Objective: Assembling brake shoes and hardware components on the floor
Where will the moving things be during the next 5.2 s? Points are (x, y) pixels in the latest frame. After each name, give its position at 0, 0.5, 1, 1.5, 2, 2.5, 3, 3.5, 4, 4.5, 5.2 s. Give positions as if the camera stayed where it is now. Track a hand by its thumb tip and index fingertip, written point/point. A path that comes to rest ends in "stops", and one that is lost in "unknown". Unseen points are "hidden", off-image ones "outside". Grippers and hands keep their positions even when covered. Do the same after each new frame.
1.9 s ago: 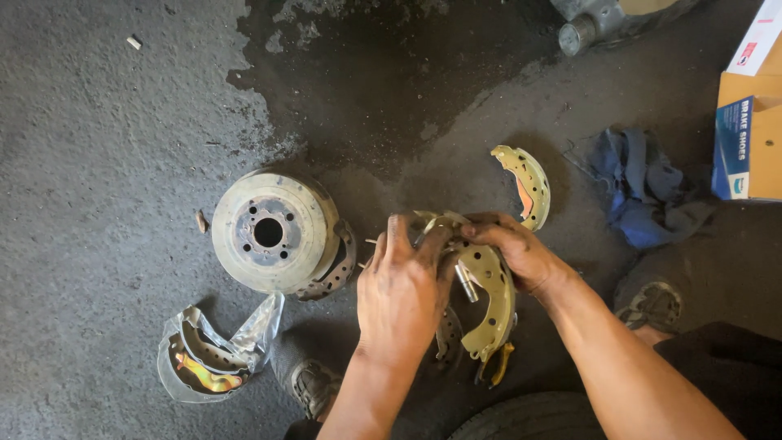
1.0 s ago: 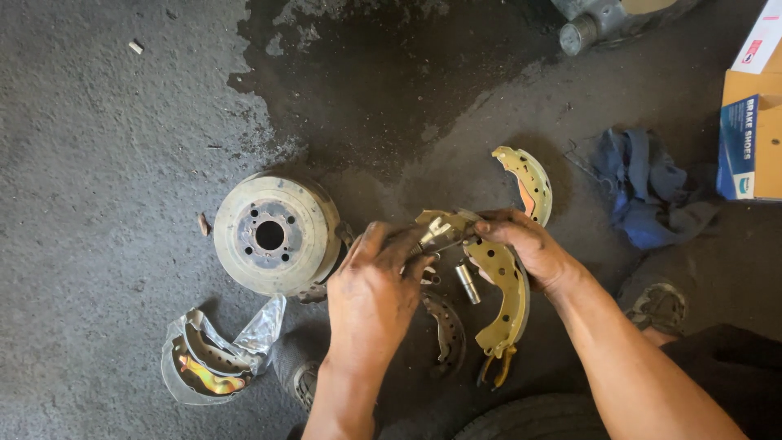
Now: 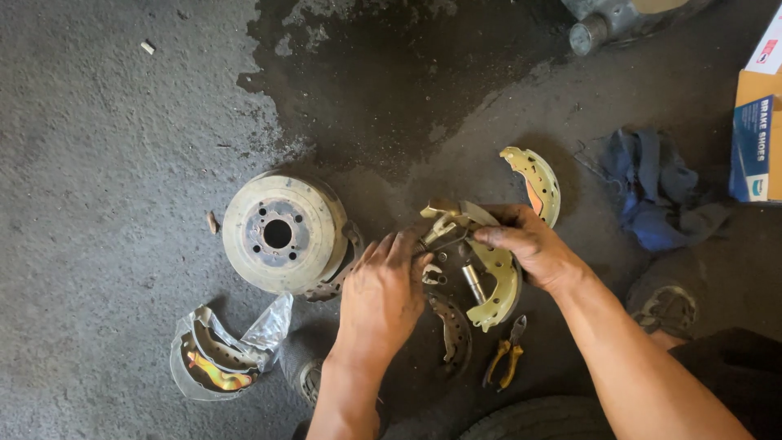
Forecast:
gold brake shoe with grey lining: (499, 262) (495, 259) (487, 245) (491, 247) (482, 241) (476, 234) (479, 216) (484, 217) (492, 231) (477, 238) (485, 232)
forked brake adjuster with coil spring: (428, 241) (428, 242) (435, 232) (433, 232) (425, 232) (427, 234) (431, 237) (441, 240) (445, 261) (428, 253) (431, 238)
left hand: (418, 258)/(414, 231) (424, 260)/(418, 239) (436, 253)/(416, 228) (427, 246)/(412, 232) (426, 245)/(404, 220) (423, 247)/(411, 216) (430, 247)/(424, 250) (448, 255)/(445, 278) (445, 259)/(447, 286) (429, 274)/(412, 278) (427, 251)/(404, 253)
right hand: (483, 241)/(468, 226) (480, 234)/(468, 216) (476, 225)/(465, 199) (479, 233)/(469, 206) (467, 222)/(459, 200) (456, 226)/(457, 213) (468, 237)/(471, 202) (472, 237)/(476, 207) (496, 264)/(483, 233) (471, 253)/(465, 233) (473, 253)/(471, 236)

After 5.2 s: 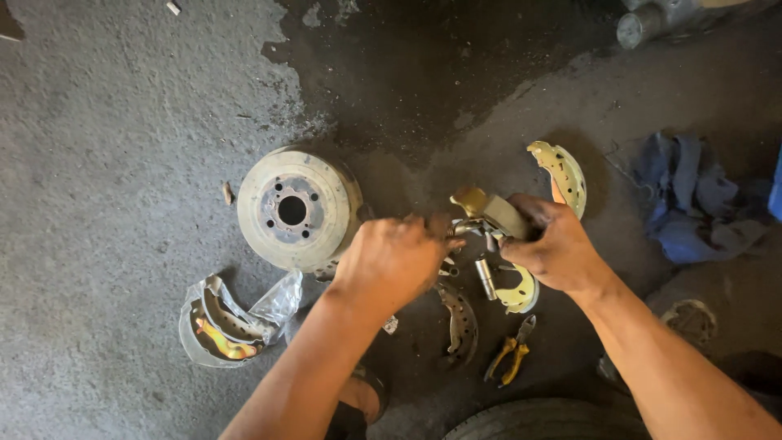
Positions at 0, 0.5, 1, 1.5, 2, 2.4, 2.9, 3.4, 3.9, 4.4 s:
gold brake shoe with grey lining: (508, 227) (518, 260) (502, 269) (522, 297) (581, 254) (592, 260) (610, 305) (605, 315) (585, 312) (556, 303)
forked brake adjuster with coil spring: (452, 229) (461, 255) (447, 254) (464, 250) (608, 124) (613, 118) (570, 163) (513, 185) (470, 191) (444, 191)
left hand: (447, 242)/(422, 242) (436, 263)/(434, 261) (413, 266)/(422, 248) (471, 239)/(442, 194) (544, 174)/(533, 158) (675, 180)/(640, 70) (632, 85)/(626, 120) (511, 49)/(499, 133) (402, 82)/(430, 148) (372, 96)/(408, 161)
right hand: (494, 248)/(493, 230) (502, 276)/(492, 255) (491, 279)/(479, 257) (517, 281)/(483, 252) (570, 215)/(556, 203) (584, 203)/(577, 205) (601, 264)/(575, 243) (576, 257)/(557, 259) (569, 281)/(555, 282) (557, 286)/(544, 264)

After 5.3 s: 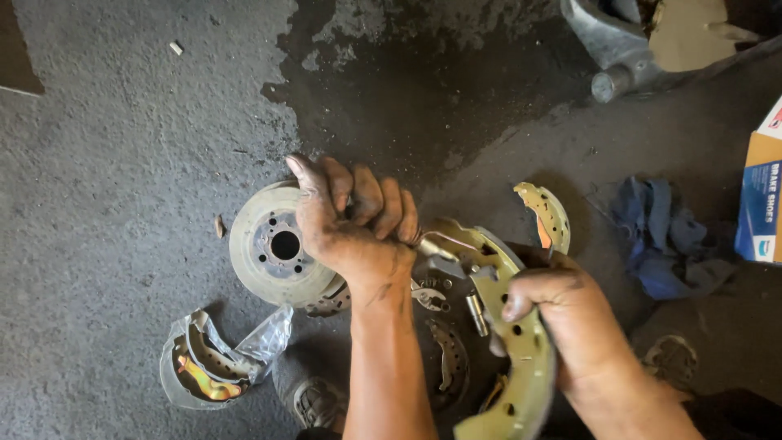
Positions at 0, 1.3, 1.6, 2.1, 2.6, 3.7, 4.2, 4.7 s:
gold brake shoe with grey lining: (518, 325) (515, 267) (518, 265) (510, 264) (520, 232) (576, 253) (624, 260) (685, 275)
forked brake adjuster with coil spring: (385, 229) (424, 227) (422, 223) (433, 223) (431, 212) (478, 237) (510, 265) (503, 335)
left hand: (285, 168)/(333, 209) (325, 172)/(355, 225) (332, 164)/(359, 218) (386, 189)/(392, 198) (381, 172)/(397, 188) (475, 193)/(442, 242) (522, 275)/(503, 285) (479, 356)/(543, 324)
right hand: (515, 310)/(503, 289) (504, 304)/(495, 251) (506, 302)/(502, 249) (520, 284)/(525, 259) (515, 267)/(516, 250) (582, 288)/(539, 241) (633, 294)/(606, 254) (630, 308)/(643, 334)

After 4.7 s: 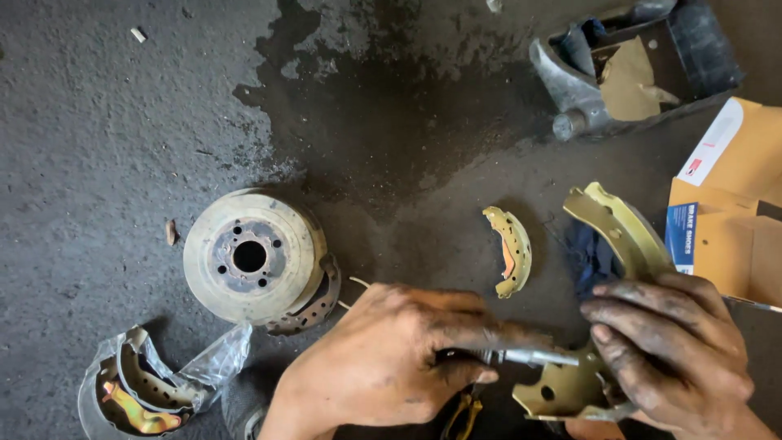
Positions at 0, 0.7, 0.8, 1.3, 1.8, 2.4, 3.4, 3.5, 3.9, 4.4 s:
gold brake shoe with grey lining: (635, 287) (583, 299) (562, 299) (535, 257) (526, 256) (518, 260) (513, 252) (514, 252) (516, 256) (495, 247)
forked brake adjuster with coil spring: (495, 356) (495, 297) (475, 286) (459, 271) (457, 272) (450, 271) (442, 267) (441, 266) (444, 266) (428, 253)
left hand: (472, 378)/(534, 342) (473, 321)/(510, 280) (465, 311)/(486, 274) (464, 281)/(482, 271) (474, 297)/(455, 298) (447, 288)/(462, 275) (442, 280)/(446, 269) (430, 278)/(447, 264) (437, 280)/(446, 266) (436, 264)/(430, 271)
right hand: (591, 319)/(604, 342) (547, 323)/(578, 291) (552, 301)/(562, 272) (566, 282)/(529, 225) (557, 278)/(512, 236) (549, 281)/(510, 235) (531, 278)/(502, 224) (530, 279)/(500, 223) (528, 286)/(507, 234) (524, 267)/(489, 223)

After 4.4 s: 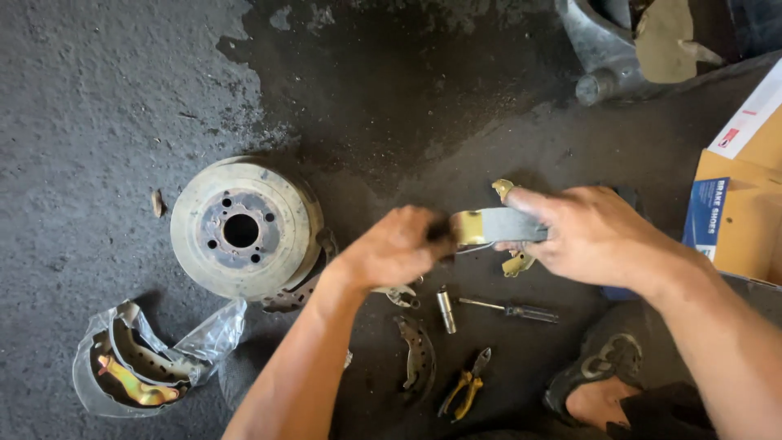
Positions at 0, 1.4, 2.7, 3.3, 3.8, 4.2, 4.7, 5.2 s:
gold brake shoe with grey lining: (511, 227) (478, 262) (496, 276) (485, 264) (494, 267) (503, 274) (478, 284) (478, 277)
forked brake adjuster with coil spring: (437, 232) (386, 192) (387, 178) (366, 187) (387, 173) (392, 147) (372, 153) (383, 168)
left hand: (446, 244)/(439, 251) (309, 101)/(346, 165) (319, 96)/(351, 148) (281, 95)/(307, 167) (340, 92)/(357, 126) (315, 85)/(372, 109) (310, 60)/(363, 107) (328, 87)/(378, 120)
right hand: (541, 250)/(506, 201) (447, 243)/(446, 246) (461, 210)/(469, 244) (463, 211)/(458, 182) (473, 216)/(484, 199) (472, 216)/(469, 236) (456, 225)/(452, 236) (441, 226)/(446, 224)

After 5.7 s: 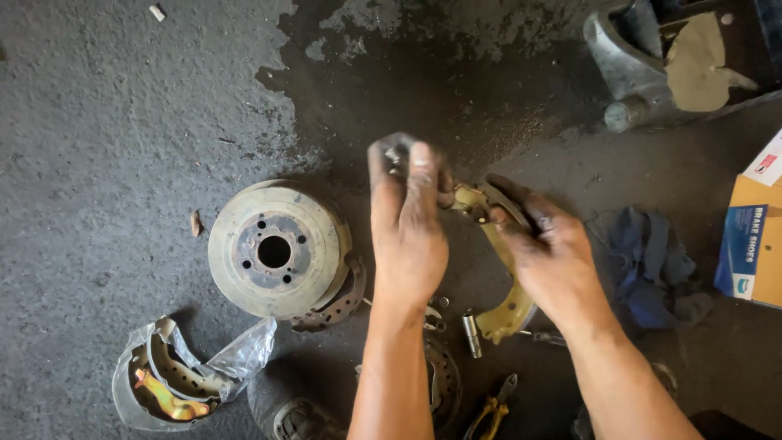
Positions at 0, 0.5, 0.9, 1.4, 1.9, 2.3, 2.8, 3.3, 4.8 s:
gold brake shoe with grey lining: (513, 251) (521, 213) (521, 209) (516, 211) (518, 213) (526, 224) (509, 236) (489, 248) (484, 281)
forked brake adjuster with coil spring: (422, 181) (439, 178) (447, 180) (448, 186) (443, 183) (452, 200) (438, 212) (429, 219) (423, 244)
left hand: (414, 149)/(438, 144) (467, 197)/(425, 156) (480, 192)/(407, 139) (486, 193)/(406, 146) (475, 205)/(403, 140) (485, 190)/(480, 181) (444, 189)/(456, 209) (436, 205)/(442, 226) (411, 215)/(430, 241)
right hand: (496, 217)/(503, 199) (519, 209)/(537, 176) (517, 209)/(538, 192) (507, 210)/(536, 201) (508, 215)/(533, 206) (515, 226)/(534, 215) (498, 232)/(515, 227) (487, 253)/(507, 240) (490, 297)/(502, 277)

